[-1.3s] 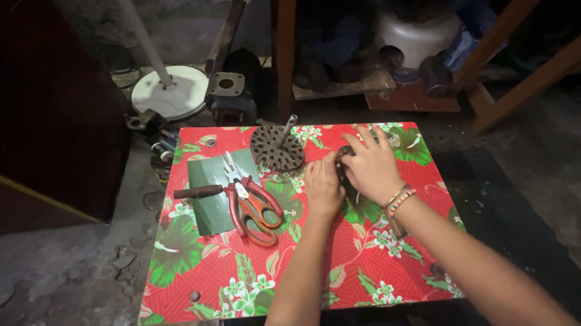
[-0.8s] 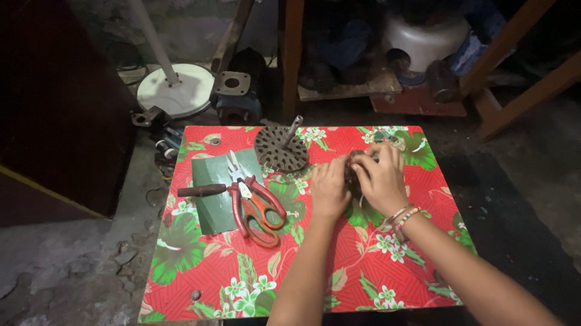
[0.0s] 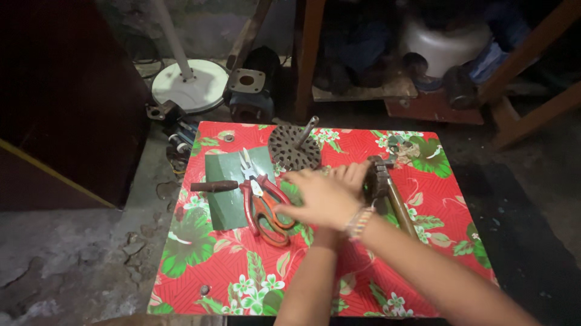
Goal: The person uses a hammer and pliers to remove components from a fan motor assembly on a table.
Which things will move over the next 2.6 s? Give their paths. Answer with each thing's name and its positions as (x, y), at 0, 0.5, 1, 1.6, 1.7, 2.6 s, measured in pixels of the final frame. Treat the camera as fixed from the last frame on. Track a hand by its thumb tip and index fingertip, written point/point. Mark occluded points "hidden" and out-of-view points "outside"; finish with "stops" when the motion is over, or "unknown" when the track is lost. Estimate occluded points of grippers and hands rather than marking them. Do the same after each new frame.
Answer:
red-handled pliers: (255, 186) (253, 185) (265, 187) (394, 127) (395, 129) (392, 123)
orange-handled scissors: (262, 208) (275, 218) (287, 227) (280, 202) stops
left hand: (357, 186)/(360, 161) (364, 192)/(374, 167) (357, 184)/(369, 165) (357, 174)/(357, 153) (358, 167)/(359, 148) (356, 156)/(360, 139)
right hand: (279, 211)/(289, 177) (249, 216)/(263, 185) (271, 205)/(276, 188) (419, 144)/(406, 129) (418, 145)/(407, 129) (411, 131)/(405, 118)

